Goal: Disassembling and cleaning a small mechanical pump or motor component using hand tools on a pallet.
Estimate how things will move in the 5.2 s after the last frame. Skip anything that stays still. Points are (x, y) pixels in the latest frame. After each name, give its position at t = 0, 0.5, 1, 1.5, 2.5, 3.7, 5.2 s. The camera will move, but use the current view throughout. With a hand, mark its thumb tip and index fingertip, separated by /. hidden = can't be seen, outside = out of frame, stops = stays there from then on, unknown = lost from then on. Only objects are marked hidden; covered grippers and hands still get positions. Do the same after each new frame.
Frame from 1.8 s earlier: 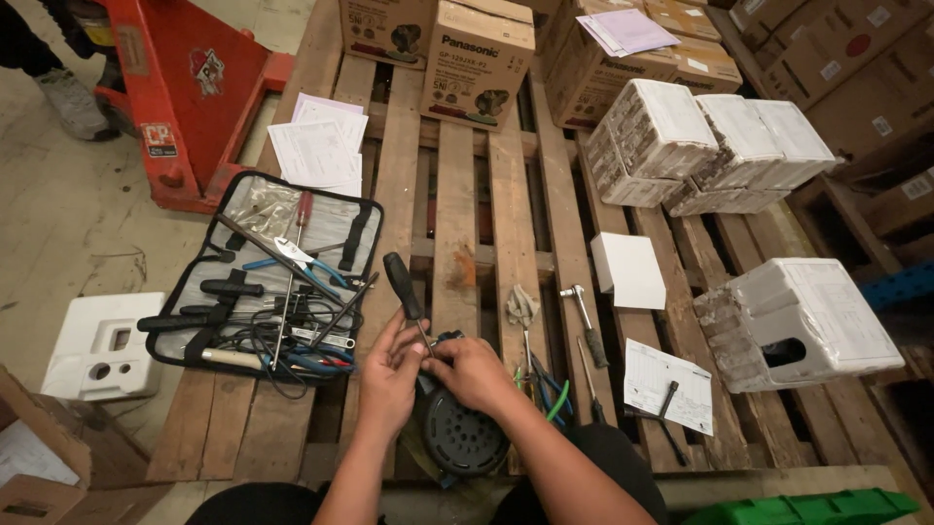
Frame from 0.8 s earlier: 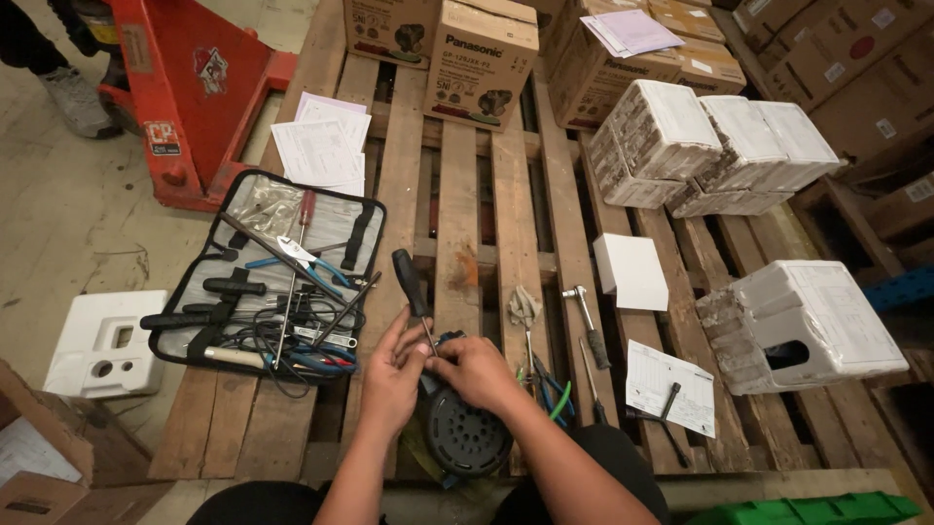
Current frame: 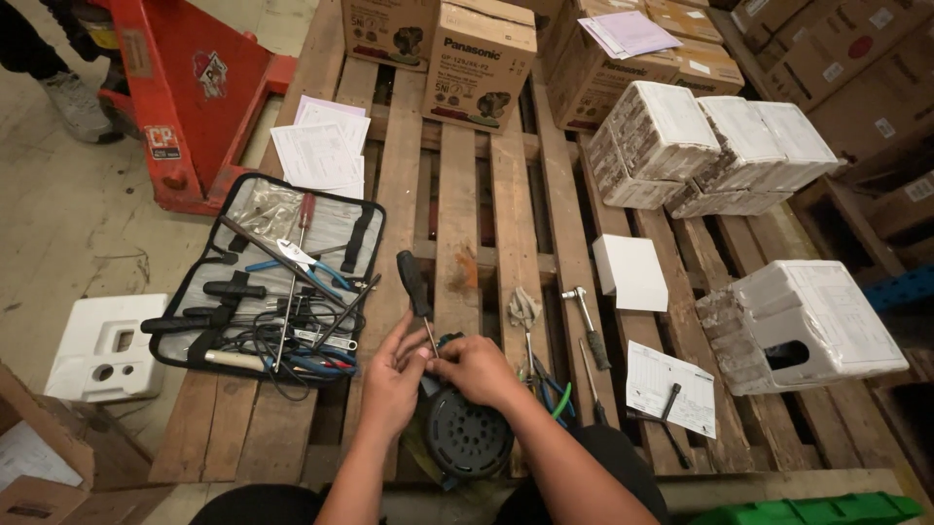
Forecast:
black-handled screwdriver: (420, 303) (415, 313) (419, 313) (412, 312) (413, 317) (415, 327) hidden
left hand: (424, 355)/(410, 314) (436, 355)/(428, 341) (436, 353)/(424, 339) (432, 351)/(422, 339) (441, 360)/(429, 347) (439, 355)/(435, 357) (464, 431)/(460, 397)
right hand: (433, 366)/(443, 373) (443, 374)/(443, 374) (448, 377)/(442, 371) (441, 375)/(441, 375) (441, 375)/(446, 379) (462, 357)/(452, 367) (411, 260)/(413, 258)

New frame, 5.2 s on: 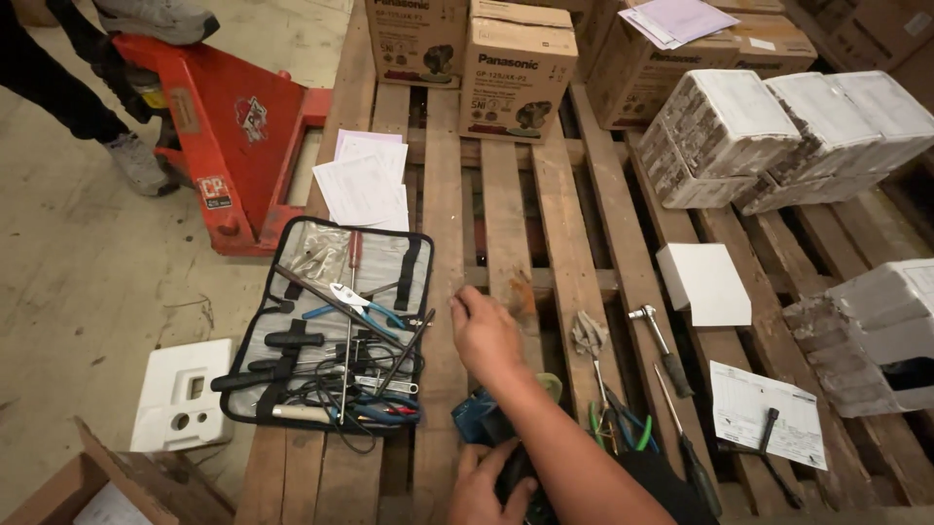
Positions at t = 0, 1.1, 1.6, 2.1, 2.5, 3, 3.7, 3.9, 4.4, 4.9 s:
black-handled screwdriver: hidden (501, 358) (487, 361) (487, 362) (491, 356) (496, 355) (486, 349) (481, 354) stops
round black perforated fan cover: (522, 484) (535, 473) (530, 465) (531, 467) (532, 464) (537, 481) (525, 474) (520, 471) (522, 474) (527, 459)
right hand: (454, 304)/(456, 300) (479, 296)/(490, 291) (470, 294)/(464, 298) (465, 292)/(456, 306) (480, 290)/(462, 299) (472, 302)/(465, 300) (464, 300)/(456, 305) (456, 298)/(449, 303) (440, 308)/(436, 309) (446, 296)/(441, 317)

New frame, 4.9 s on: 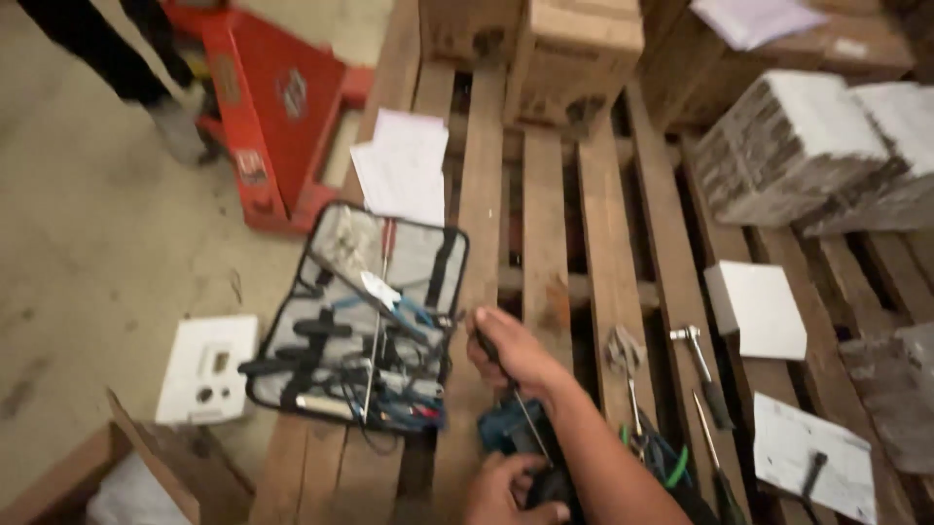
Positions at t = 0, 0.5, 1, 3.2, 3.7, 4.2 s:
black-handled screwdriver: (511, 382) (505, 385) (508, 380) hidden outside (675, 500)
round black perforated fan cover: (552, 493) (545, 482) (544, 479) (539, 440) outside outside
blue water pump motor: (517, 440) (513, 437) (513, 434) (507, 414) (542, 505) (560, 509)
left hand: (558, 513)/(543, 470) (548, 501)/(535, 465) (551, 497)/(531, 457) (515, 438)/(531, 402) outside/(534, 483) outside/(550, 476)
right hand: (482, 312)/(475, 333) (490, 318)/(473, 343) (499, 304)/(482, 338) unknown

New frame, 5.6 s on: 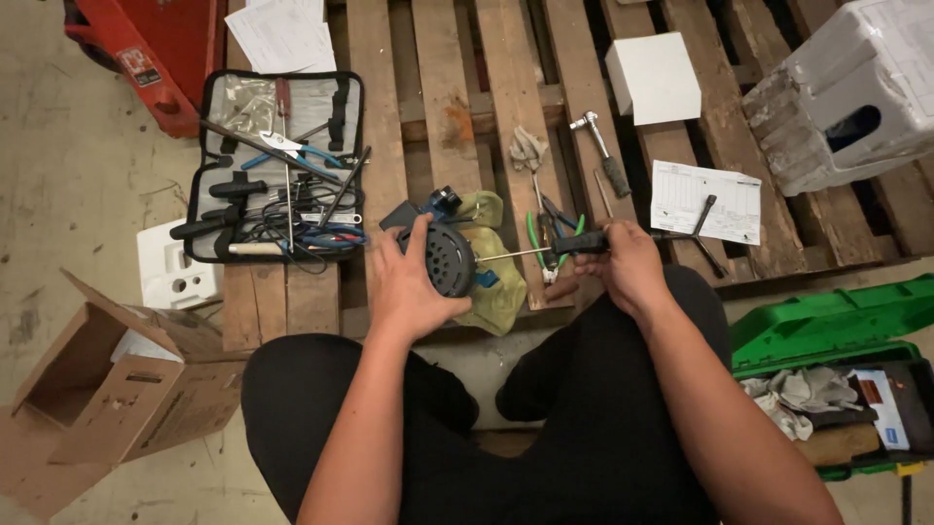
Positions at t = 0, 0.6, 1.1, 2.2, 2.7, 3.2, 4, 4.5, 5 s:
black-handled screwdriver: (562, 246) (560, 247) (561, 255) (606, 225) (520, 396) (465, 404) (441, 389) stops
round black perforated fan cover: (444, 261) (444, 261) (444, 262) (469, 263) (470, 261) (465, 255) stops
left hand: (465, 301)/(425, 212) (466, 302)/(425, 213) (461, 304)/(424, 213) (499, 294)/(444, 214) (454, 267)/(435, 219) (421, 288)/(413, 275) (445, 323)/(447, 318) stops
right hand: (608, 225)/(600, 222) (599, 220)/(595, 233) (594, 242)/(590, 236) (648, 241)/(638, 239) (521, 422)/(511, 401) (465, 427)/(462, 407) (429, 408)/(437, 392) (435, 411)/(434, 393) (435, 411)/(429, 391)

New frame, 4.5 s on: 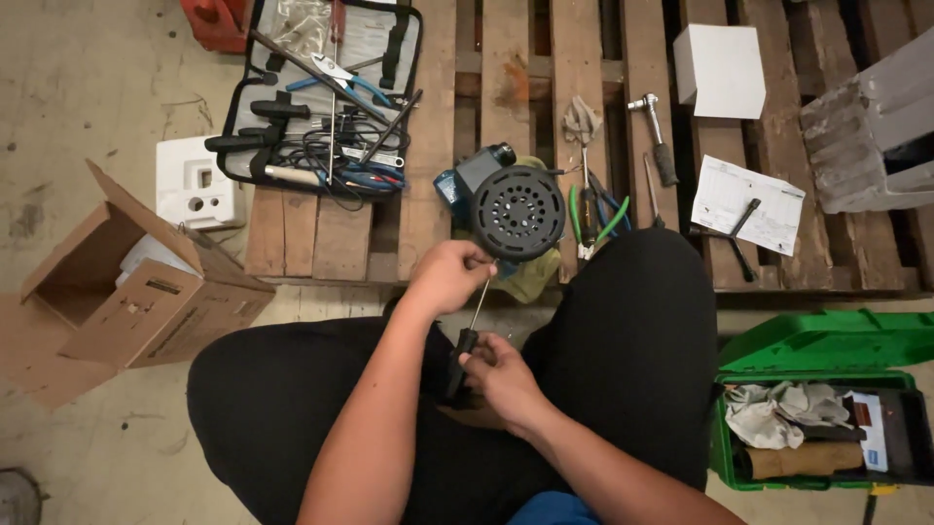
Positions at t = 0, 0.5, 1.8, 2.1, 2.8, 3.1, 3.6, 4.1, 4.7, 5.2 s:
black-handled screwdriver: (468, 337) (468, 336) (484, 362) (561, 384) (770, 267) (639, 255) (563, 213) (568, 225) (620, 208) (588, 193)
round black perforated fan cover: (518, 211) (518, 211) (525, 219) (520, 218) (415, 127) (399, 125) (412, 214) (423, 250) (415, 244) (415, 244)
blue water pump motor: (489, 188) (489, 188) (499, 184) (494, 183) (515, 194) (515, 194) (511, 200) (503, 207) stops
left hand: (488, 273)/(485, 270) (490, 272)/(484, 270) (549, 273)/(514, 172) (538, 264)/(526, 169) (408, 126)/(405, 92) (410, 119)/(373, 103) (436, 231)/(393, 203) (417, 232)/(406, 210) (511, 261)/(494, 195) (543, 266)/(533, 173)
right hand: (463, 358)/(462, 342) (466, 358)/(459, 339) (486, 372)/(481, 371) (580, 409)/(574, 397) (758, 280)/(772, 278) (615, 269)/(639, 237) (527, 244)/(561, 214) (531, 238)/(563, 211) (649, 232)/(684, 199) (596, 192)/(632, 141)

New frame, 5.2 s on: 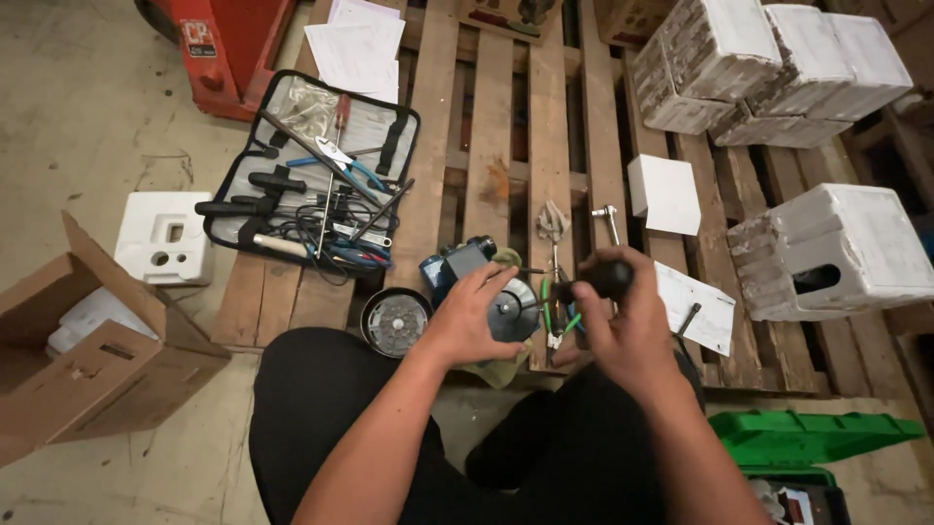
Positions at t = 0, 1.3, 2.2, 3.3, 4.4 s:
black-handled screwdriver: (572, 290) (553, 293) (538, 287) hidden hidden
left hand: (523, 350)/(517, 266) (515, 346)/(521, 265) (525, 350)/(518, 280) (516, 310)/(530, 290) (519, 311)/(520, 303)
right hand: (579, 290)/(609, 252) (546, 300)/(575, 268) (523, 274)/(532, 270) (550, 284)/(560, 279) (537, 290)/(550, 274)

